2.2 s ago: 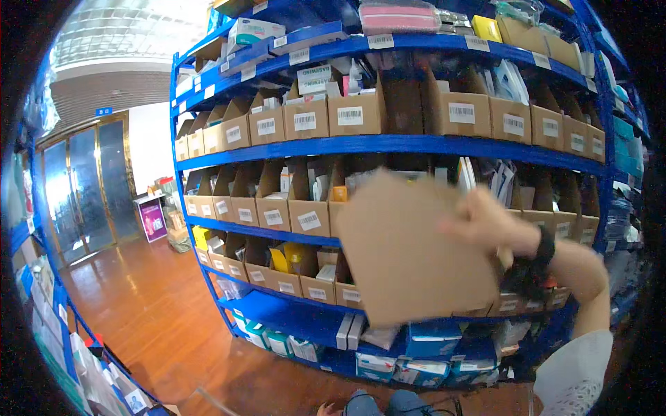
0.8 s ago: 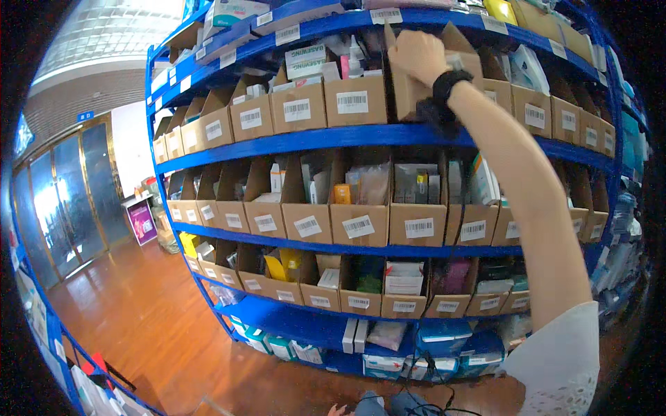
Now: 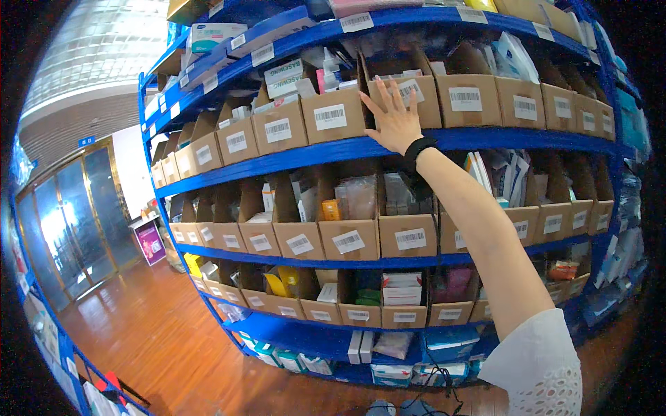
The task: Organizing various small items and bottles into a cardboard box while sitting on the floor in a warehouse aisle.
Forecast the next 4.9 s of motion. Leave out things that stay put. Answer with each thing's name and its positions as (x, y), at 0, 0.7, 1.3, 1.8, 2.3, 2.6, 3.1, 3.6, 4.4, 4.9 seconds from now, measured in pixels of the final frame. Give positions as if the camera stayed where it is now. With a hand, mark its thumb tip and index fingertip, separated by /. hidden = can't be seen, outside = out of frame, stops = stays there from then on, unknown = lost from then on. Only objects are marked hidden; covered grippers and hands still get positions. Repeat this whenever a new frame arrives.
cardboard bin of bottles and tubes: (333, 107) (333, 107) (331, 113) (327, 109) (336, 102) (339, 96) (355, 115) (353, 364) outside outside
left hand: outside outside outside/(348, 410) outside/(348, 414) (333, 376)/(324, 360) (327, 346)/(320, 324) (318, 294)/(341, 271) outside/(322, 387) outside outside
right hand: (367, 130)/(362, 93) (332, 110)/(329, 95) (314, 107)/(327, 93) (299, 95)/(324, 88) (297, 77)/(326, 81) (292, 67)/(323, 71) (370, 84)/(403, 106) outside/(462, 396) outside/(467, 414) (457, 412)/(456, 407)

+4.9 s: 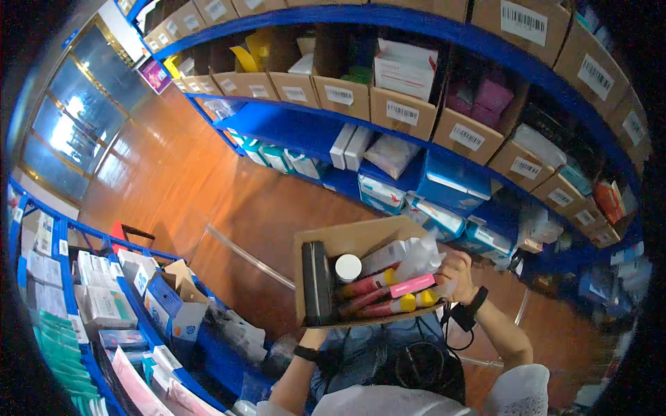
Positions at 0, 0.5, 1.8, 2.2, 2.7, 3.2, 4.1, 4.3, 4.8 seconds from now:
cardboard bin of bottles and tubes: (366, 272) (355, 275) (357, 300) (355, 302) (350, 281) (346, 272) (347, 286) (345, 284) (341, 291)
left hand: (322, 294)/(337, 287) (340, 323)/(327, 286) (366, 366)/(359, 353) (366, 368)/(362, 351) (332, 366)/(334, 334) outside (369, 302)/(383, 284) (369, 297)/(379, 284) (369, 307)/(367, 284)
right hand: (431, 286)/(432, 278) (423, 298)/(419, 285) (432, 322)/(435, 306) (429, 337)/(418, 322) (419, 343)/(413, 322) (420, 329)/(412, 314) (422, 342)/(418, 330) (420, 340)/(417, 329) (416, 346)/(415, 339)

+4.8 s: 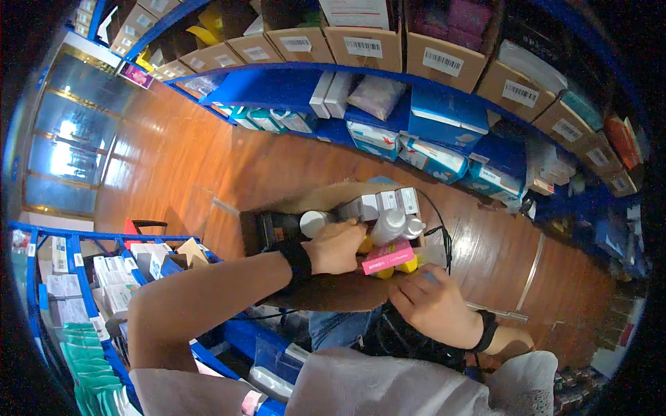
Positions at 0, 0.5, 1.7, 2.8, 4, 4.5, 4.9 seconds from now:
cardboard bin of bottles and tubes: (331, 245) (331, 251) (333, 262) (331, 249) (331, 247) (334, 243) (335, 241)
large translucent nozzle bottle: (387, 227) (387, 227) (408, 236) (411, 316) stops
red tube with yellow cap: (361, 244) hidden hidden hidden (322, 277) (316, 272) (311, 267)
left hand: (358, 261)/(355, 236) (359, 274)/(355, 244) (368, 289)/(363, 241) (360, 265)/(371, 241) (322, 286)/(328, 272) (327, 271)/(334, 257) (326, 276)/(330, 263)
right hand: (404, 304)/(402, 295) (403, 304)/(395, 292) (435, 248)/(429, 214) (406, 328)/(390, 293) (406, 327)/(386, 292) (407, 326)/(385, 288) (407, 326)/(386, 287)

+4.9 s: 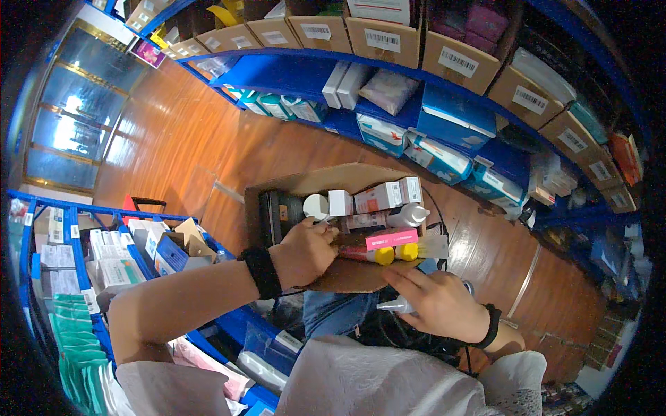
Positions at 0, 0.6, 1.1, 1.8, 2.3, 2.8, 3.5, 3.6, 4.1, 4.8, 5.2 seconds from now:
cardboard bin of bottles and tubes: (338, 227) (334, 229) (335, 228) (334, 227) (335, 235) (338, 248) (343, 247) (342, 247) (351, 245) (346, 236) (340, 237)
large translucent nozzle bottle: (410, 303) (407, 305) (405, 307) (405, 305) (408, 307) (452, 290) (373, 246) (361, 247) (350, 239) (352, 232) (320, 231)
flat pink box: (391, 239) (391, 239) (395, 225) (386, 223) (382, 270) stops
red tube with yellow cap: (370, 254) (385, 256) hidden hidden hidden hidden hidden hidden hidden hidden hidden
left hand: (327, 259)/(332, 248) (376, 281)/(386, 257) (391, 273)/(409, 258) (366, 267)/(381, 256) (340, 275)/(356, 260) (351, 281)/(357, 274) (359, 294)/(361, 268) (363, 301)/(361, 268) (371, 301)/(366, 263) (363, 296)/(363, 263) (358, 296)/(357, 262)
right hand: (405, 316)/(389, 273) (406, 316)/(388, 276) (405, 312)/(390, 280) (403, 319)/(386, 277) (404, 319)/(384, 282) (431, 300)/(425, 271) (356, 258)/(368, 235) (343, 263)/(352, 239) (351, 252)/(337, 229) (374, 244)/(361, 220) (387, 226)/(373, 210)

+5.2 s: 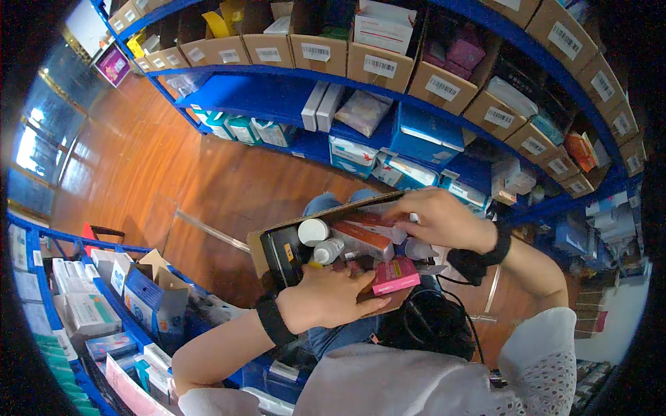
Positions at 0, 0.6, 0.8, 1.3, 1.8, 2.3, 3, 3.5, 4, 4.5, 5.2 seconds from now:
cardboard bin of bottles and tubes: (335, 255) (339, 245) (337, 240) (332, 243) (331, 246) (331, 245) (333, 241) (333, 241) (337, 247) stops
small dark bottle with clear cap: (416, 249) (416, 249) (416, 249) (416, 249) (406, 243) (404, 232) (395, 228) (381, 228) stops
white and orange carton: (362, 238) (352, 226) (349, 216) stops
right hand: (402, 232)/(387, 218) (375, 260)/(369, 257) (374, 244)/(374, 242) (381, 232)/(379, 229) (426, 243)/(403, 234) (420, 241)/(418, 236) (401, 241)/(399, 235) (413, 248)/(414, 243) (385, 238)/(381, 222) (381, 244)/(372, 221) (383, 250)/(367, 236)

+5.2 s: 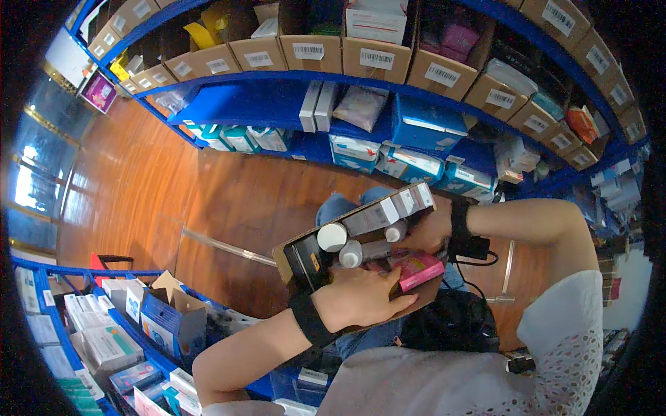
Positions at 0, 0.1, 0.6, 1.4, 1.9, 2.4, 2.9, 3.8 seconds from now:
small dark bottle with clear cap: (395, 231) (395, 231) (395, 231) (395, 231) (395, 231) (395, 231) (363, 253) (357, 261)
left hand: (408, 298)/(391, 270) (409, 299)/(391, 272) (406, 300)/(387, 273) (395, 306)/(382, 272) (391, 330)/(378, 294) (393, 326)/(384, 302) stops
right hand: (400, 246)/(382, 233) (409, 251)/(386, 245) (407, 262)/(373, 260) (387, 270)/(385, 261) (400, 251)/(378, 238) (392, 246)/(383, 227) (387, 253)/(382, 242) (410, 240)/(404, 237)

